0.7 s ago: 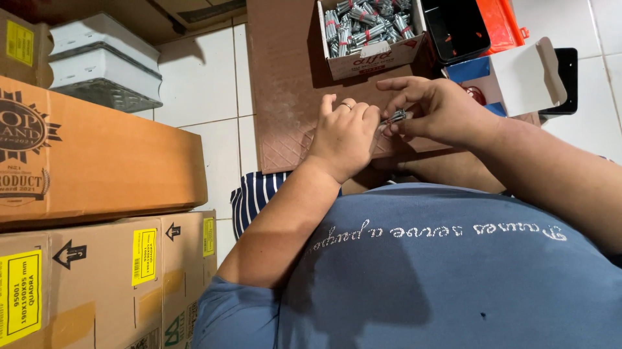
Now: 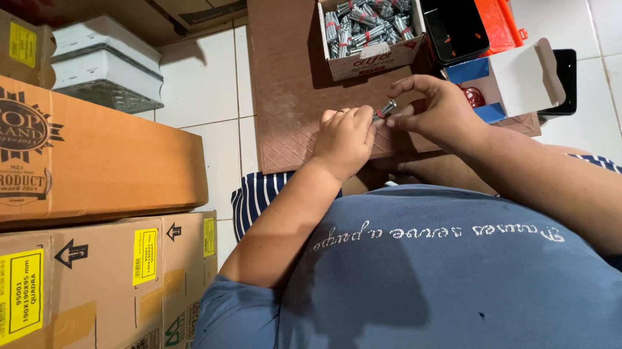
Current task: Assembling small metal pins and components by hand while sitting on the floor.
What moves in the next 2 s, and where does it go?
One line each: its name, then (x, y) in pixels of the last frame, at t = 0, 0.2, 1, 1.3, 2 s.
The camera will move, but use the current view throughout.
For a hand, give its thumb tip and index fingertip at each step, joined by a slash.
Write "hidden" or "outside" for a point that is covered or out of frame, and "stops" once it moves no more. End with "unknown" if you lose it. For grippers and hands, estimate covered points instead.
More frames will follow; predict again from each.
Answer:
bundle of metal pins with red rubber band: (383, 111) (384, 121) (401, 47) (399, 6) hidden
left hand: (375, 130)/(365, 130) (376, 133)/(370, 125) (367, 111)/(354, 85) (360, 119)/(348, 112) (366, 123)/(357, 111)
right hand: (391, 124)/(389, 96) (388, 123)/(387, 111) (402, 51)/(420, 54) (401, 18)/(405, 15) (482, 44)/(501, 37)

